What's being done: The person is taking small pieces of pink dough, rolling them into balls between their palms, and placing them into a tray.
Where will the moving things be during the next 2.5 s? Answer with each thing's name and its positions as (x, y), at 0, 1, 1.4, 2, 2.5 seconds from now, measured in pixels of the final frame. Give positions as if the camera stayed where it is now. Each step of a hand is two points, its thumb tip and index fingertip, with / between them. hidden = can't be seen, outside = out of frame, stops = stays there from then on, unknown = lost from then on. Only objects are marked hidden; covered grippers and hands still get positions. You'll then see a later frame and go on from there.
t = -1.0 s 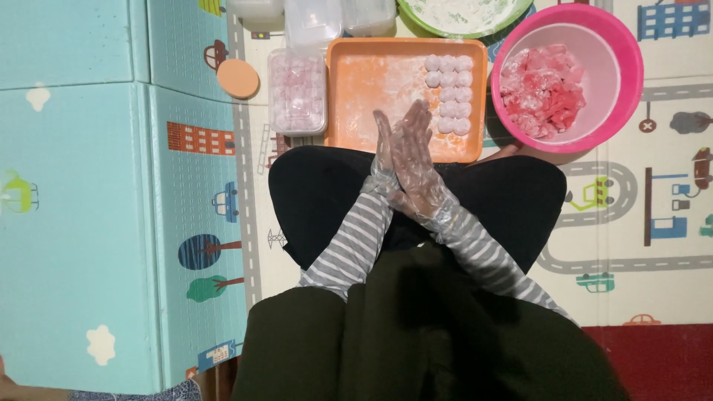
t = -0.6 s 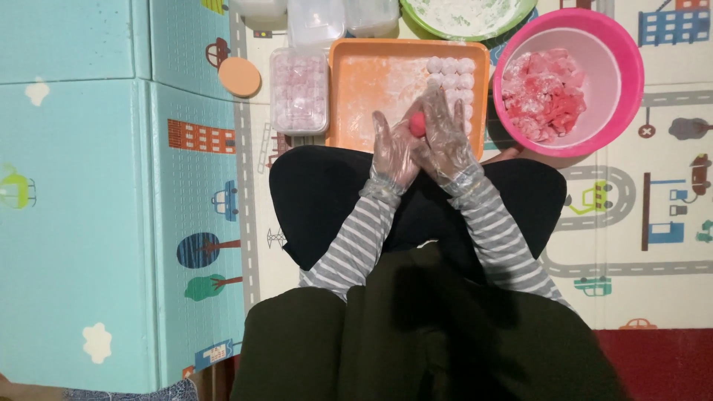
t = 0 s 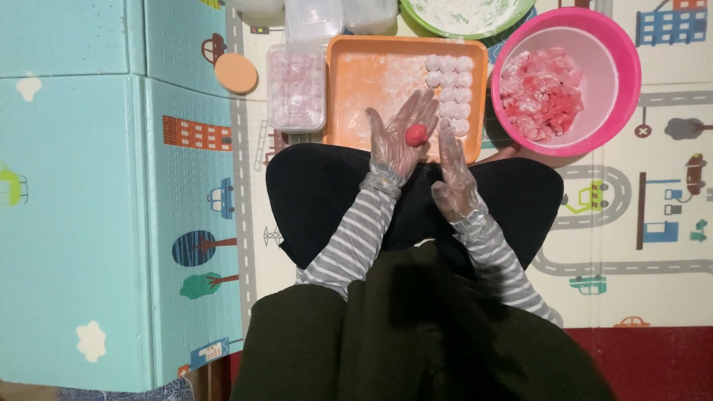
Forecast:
right hand: (426, 187)/(432, 131) (388, 203)/(403, 140) (393, 155)/(410, 95) (383, 128)/(433, 105) (406, 159)/(424, 113)

